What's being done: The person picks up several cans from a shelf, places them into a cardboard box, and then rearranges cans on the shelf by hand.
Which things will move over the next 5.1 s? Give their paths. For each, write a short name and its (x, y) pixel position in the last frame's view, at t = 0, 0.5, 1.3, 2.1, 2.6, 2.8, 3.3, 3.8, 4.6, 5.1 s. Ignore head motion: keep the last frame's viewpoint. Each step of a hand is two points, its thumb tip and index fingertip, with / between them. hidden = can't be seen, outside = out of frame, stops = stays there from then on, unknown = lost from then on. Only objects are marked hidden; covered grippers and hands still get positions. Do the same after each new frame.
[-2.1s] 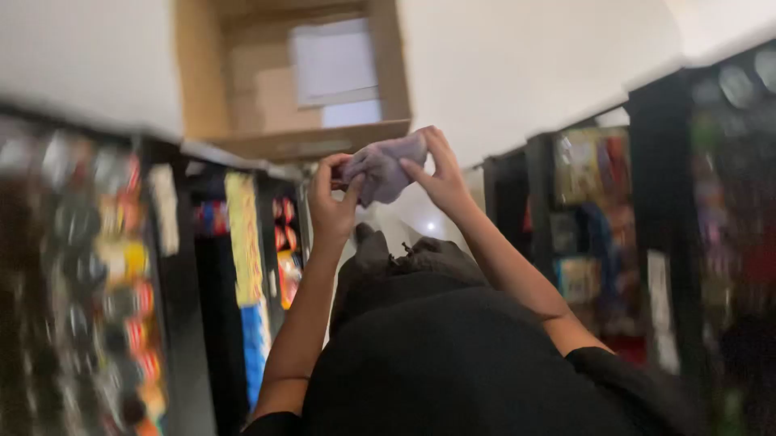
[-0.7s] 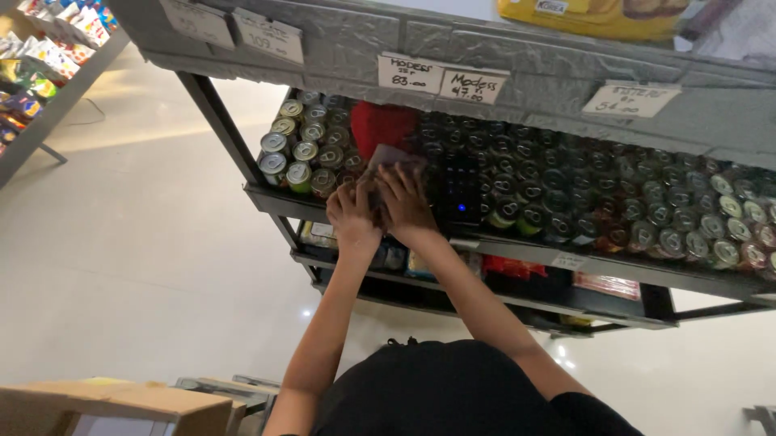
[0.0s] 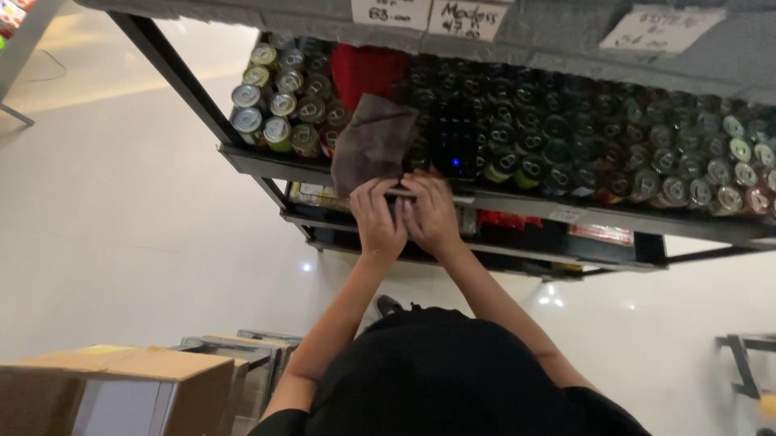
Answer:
left hand: (400, 197)/(391, 178) (440, 197)/(436, 179) (288, 265)/(268, 255) outside outside outside outside outside outside outside
right hand: (407, 202)/(407, 181) (444, 194)/(454, 180) (297, 259)/(292, 251) outside outside outside outside outside outside outside

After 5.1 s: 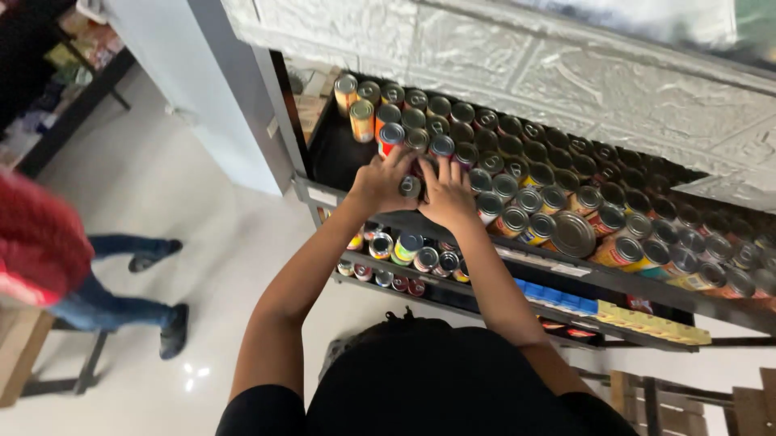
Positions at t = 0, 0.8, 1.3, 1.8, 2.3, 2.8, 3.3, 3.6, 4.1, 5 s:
pair of cans with yellow and orange labels: (407, 180) (400, 175) (378, 154) (418, 236) (665, 361) outside outside outside outside outside
bunch of red and orange cans: (436, 178) (430, 176) (419, 183) (472, 264) (715, 421) outside outside outside outside outside
left hand: (417, 206)/(413, 150) (404, 204)/(406, 159) (383, 189)/(387, 143) (430, 268)/(433, 225) (662, 397)/(676, 362) outside outside outside outside outside
right hand: (421, 205)/(422, 157) (414, 193)/(422, 156) (400, 196)/(408, 171) (463, 267)/(491, 250) (706, 412)/(761, 423) outside outside outside outside outside

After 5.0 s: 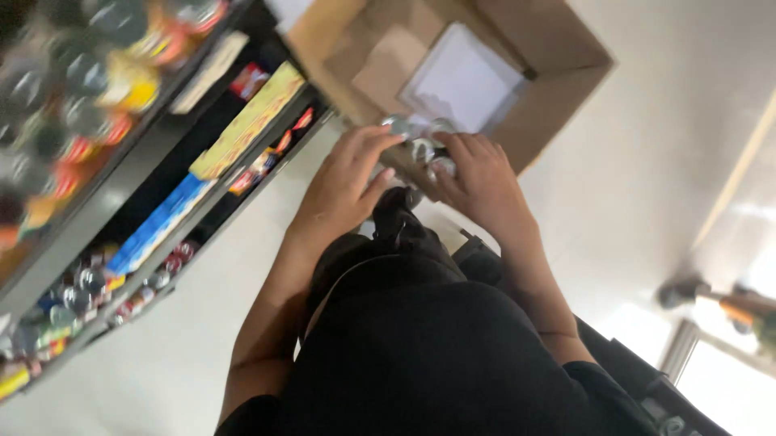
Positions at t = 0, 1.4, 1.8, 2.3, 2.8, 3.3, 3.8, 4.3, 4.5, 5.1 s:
left hand: (391, 171)/(395, 137) outside outside outside outside outside outside outside outside outside
right hand: (434, 169)/(438, 137) outside outside outside outside outside outside outside outside outside

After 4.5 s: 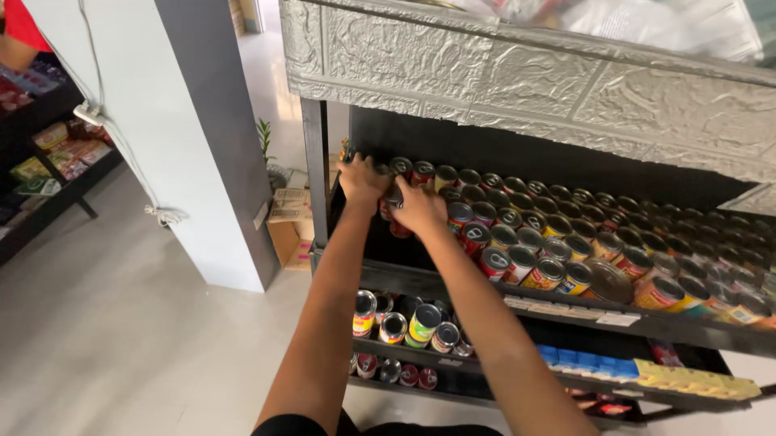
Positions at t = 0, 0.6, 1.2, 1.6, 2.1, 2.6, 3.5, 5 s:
bunch of yellow-orange cans: (367, 173) (365, 196) (361, 220) (359, 221) (355, 218) (364, 203) (649, 318) outside
bunch of orange, red and yellow cans: (399, 211) (394, 232) (396, 232) (396, 233) (397, 232) (409, 211) (723, 373) outside
left hand: (392, 175)/(367, 161) (381, 202)/(372, 184) (371, 250)/(374, 210) (376, 240)/(368, 205) (369, 241)/(366, 205) (384, 229)/(380, 190) (631, 347)/(640, 292) outside
right hand: (385, 207)/(397, 176) (395, 243)/(391, 211) (391, 252)/(400, 217) (395, 257)/(392, 213) (397, 248)/(384, 218) (406, 219)/(413, 184) (746, 398)/(774, 379) outside

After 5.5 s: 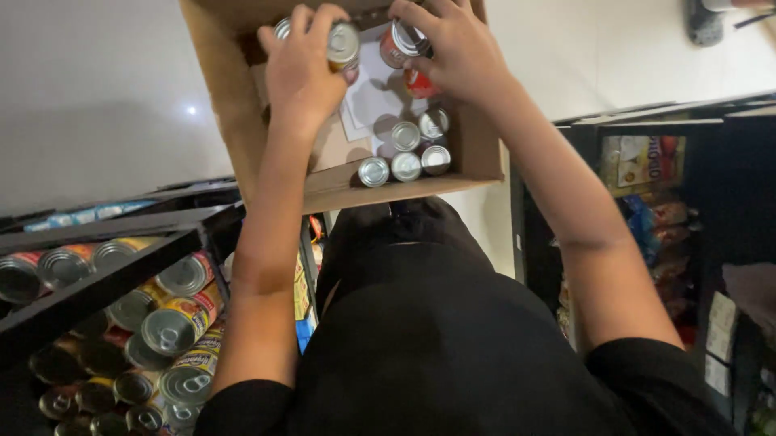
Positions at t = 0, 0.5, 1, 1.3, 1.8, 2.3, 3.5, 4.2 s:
bunch of yellow-orange cans: (324, 46) (360, 118) (366, 120) (364, 123) (367, 103) (380, 117) hidden hidden
bunch of orange, red and yellow cans: (412, 53) (410, 75) (412, 92) (411, 94) (422, 79) (422, 82) hidden hidden
left hand: (350, 76)/(343, 23) (382, 128)/(364, 78) (379, 111)/(363, 97) (368, 108)/(354, 105) (372, 79)/(365, 62) (388, 92)/(382, 79) (384, 410)/(361, 417) outside
right hand: (410, 64)/(398, 11) (404, 102)/(381, 68) (401, 109)/(390, 64) (393, 101)/(379, 66) (385, 131)/(381, 102) (403, 66)/(403, 39) (365, 368)/(330, 357) outside

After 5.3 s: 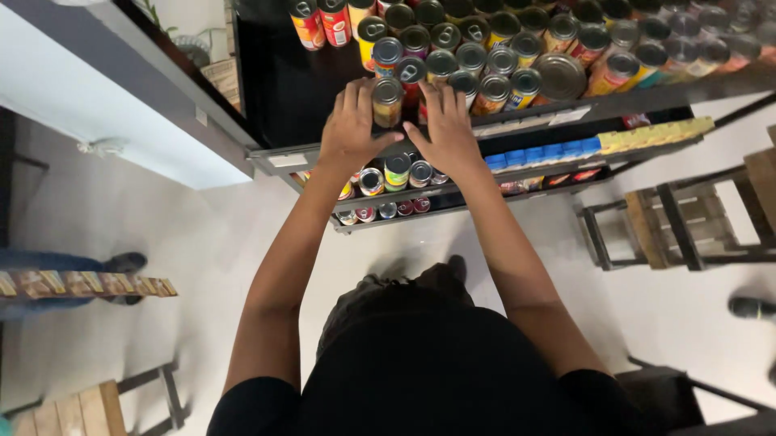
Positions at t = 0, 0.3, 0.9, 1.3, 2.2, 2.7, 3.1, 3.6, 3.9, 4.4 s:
pair of cans with tan and blue labels: (388, 85) (387, 76) (390, 77) (393, 88) (377, 104) (373, 103) (359, 109) (392, 168) (412, 173) (470, 187)
red pull-tab cans: (416, 82) (416, 82) (415, 84) (421, 84) (410, 89) (406, 91) (409, 104) (435, 161) (458, 173) (517, 196)
left hand: (401, 139)/(373, 79) (385, 127)/(372, 76) (374, 84)/(391, 49) (377, 98)/(393, 55) (398, 131)/(387, 89) (394, 127)/(376, 86) (389, 127)/(367, 101) (419, 186)/(402, 157) (435, 187)/(419, 161) (489, 207)/(482, 180)
right hand: (406, 127)/(424, 78) (372, 105)/(420, 53) (377, 111)/(411, 58) (383, 123)/(407, 55) (409, 106)/(395, 67) (404, 105)/(399, 65) (411, 121)/(422, 91) (427, 169)/(458, 147) (445, 181)/(478, 155) (497, 202)/(535, 187)

